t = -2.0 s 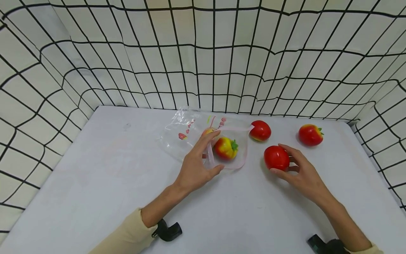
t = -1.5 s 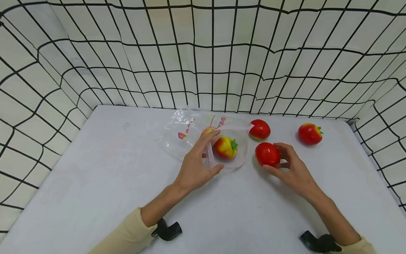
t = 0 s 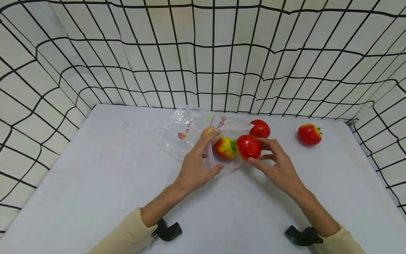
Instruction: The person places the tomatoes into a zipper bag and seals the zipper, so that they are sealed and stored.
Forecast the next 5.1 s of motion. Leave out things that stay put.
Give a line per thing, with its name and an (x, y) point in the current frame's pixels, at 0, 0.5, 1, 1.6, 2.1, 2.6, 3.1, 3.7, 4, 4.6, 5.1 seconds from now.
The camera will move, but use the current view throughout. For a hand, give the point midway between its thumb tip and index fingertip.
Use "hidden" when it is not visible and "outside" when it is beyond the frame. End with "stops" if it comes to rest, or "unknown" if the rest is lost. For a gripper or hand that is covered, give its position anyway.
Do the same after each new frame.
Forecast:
red and yellow tomato: (249, 147) (242, 147) (237, 144) (230, 143) (227, 141) (219, 145) stops
red and yellow tomato: (225, 148) (223, 149) (220, 149) (217, 150) (212, 150) (200, 152) stops
red and yellow tomato: (210, 135) (209, 135) (206, 134) (203, 133) (202, 133) stops
right hand: (244, 151) (240, 150) (235, 148) (229, 147) (226, 147) (227, 149) (239, 145) (253, 132) stops

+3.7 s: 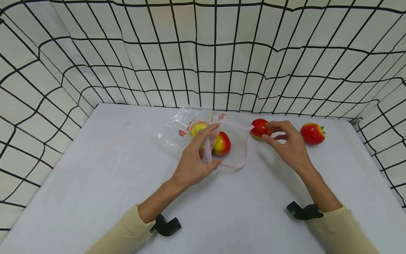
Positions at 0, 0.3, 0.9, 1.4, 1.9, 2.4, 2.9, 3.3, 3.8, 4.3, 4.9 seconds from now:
red and yellow tomato: (261, 129) (261, 129) (261, 129) (261, 129) (261, 129) (262, 130) (266, 132) (265, 134) (264, 135) (262, 136) (260, 139)
right hand: (256, 131) (257, 130) (258, 130) (256, 129) (253, 130) (255, 130) (258, 131) (259, 134) (257, 135) (257, 136) (256, 141)

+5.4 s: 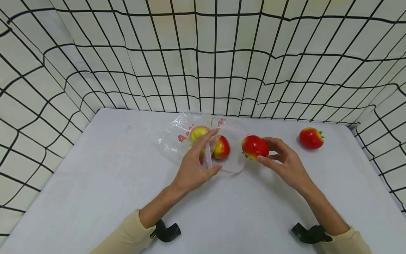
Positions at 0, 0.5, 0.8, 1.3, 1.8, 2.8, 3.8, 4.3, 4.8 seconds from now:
red and yellow tomato: (220, 147) (220, 147) (220, 147) (220, 147) (219, 145) (215, 144) stops
red and yellow tomato: (255, 147) (250, 150) (246, 150) (240, 151) (237, 149) (233, 149) (228, 152) stops
red and yellow tomato: (200, 155) (200, 155) (200, 155) (200, 155) (199, 154) (195, 153) (192, 151) stops
right hand: (251, 148) (247, 150) (243, 152) (238, 153) (234, 151) (230, 152) (234, 150) (249, 148) (257, 146)

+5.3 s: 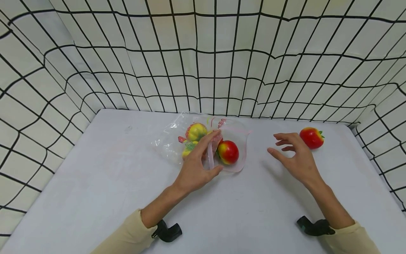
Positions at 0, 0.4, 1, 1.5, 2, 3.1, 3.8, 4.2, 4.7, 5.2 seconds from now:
red and yellow tomato: (311, 138) (311, 138) (311, 138) (311, 138) (312, 137) (319, 133) (319, 131) (319, 132) (319, 131) (314, 133)
right hand: (263, 143) (268, 141) (279, 136) (289, 135) (296, 133) (308, 133) (315, 131) (314, 132) (315, 132) (310, 134)

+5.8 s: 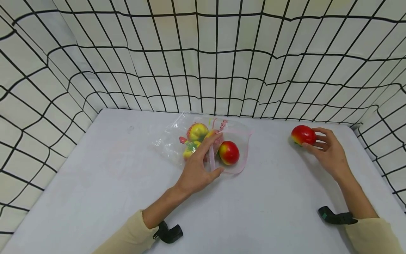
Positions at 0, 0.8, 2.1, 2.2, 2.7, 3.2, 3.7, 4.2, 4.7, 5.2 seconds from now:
red and yellow tomato: (214, 142) (214, 142) (214, 142) (214, 142) (214, 142) (214, 142) (213, 140) (211, 139) (206, 138) (206, 138)
red and yellow tomato: (229, 153) (229, 153) (229, 153) (229, 153) (229, 153) (229, 153) (226, 153) (223, 152) stops
red and yellow tomato: (303, 135) (291, 138) (270, 146) (267, 146) (260, 150) (255, 152) (249, 155) (244, 153) (241, 150) (239, 146)
right hand: (300, 136) (289, 139) (268, 148) (266, 149) (259, 153) (254, 155) (247, 157) (243, 156) (240, 153) (240, 149)

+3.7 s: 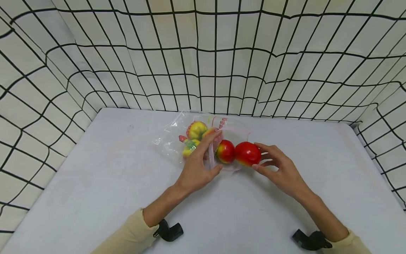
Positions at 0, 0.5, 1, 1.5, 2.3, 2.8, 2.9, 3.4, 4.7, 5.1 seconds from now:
clear zipper bag: (201, 140) (201, 140) (201, 141) (201, 140) (203, 141) (206, 143) (207, 144) (208, 144) (213, 141) (214, 142)
red and yellow tomato: (248, 154) (243, 152) (240, 149) (238, 145) (238, 143) (237, 144) (236, 144) (235, 148) (237, 144) (239, 144)
red and yellow tomato: (192, 150) (191, 149) (189, 149) (189, 150) (191, 151) (191, 151) (191, 151) (190, 149) (197, 146) (199, 146)
red and yellow tomato: (197, 131) (195, 128) (192, 127) (192, 127) (195, 128) (195, 127) (196, 127) (197, 127) (205, 127) (208, 127)
left hand: (214, 150) (215, 150) (216, 150) (217, 151) (218, 155) (218, 162) (217, 163) (214, 168) (204, 164) (204, 163)
right hand: (247, 156) (242, 155) (239, 151) (239, 148) (239, 141) (246, 140) (248, 140) (250, 143) (259, 145) (261, 146)

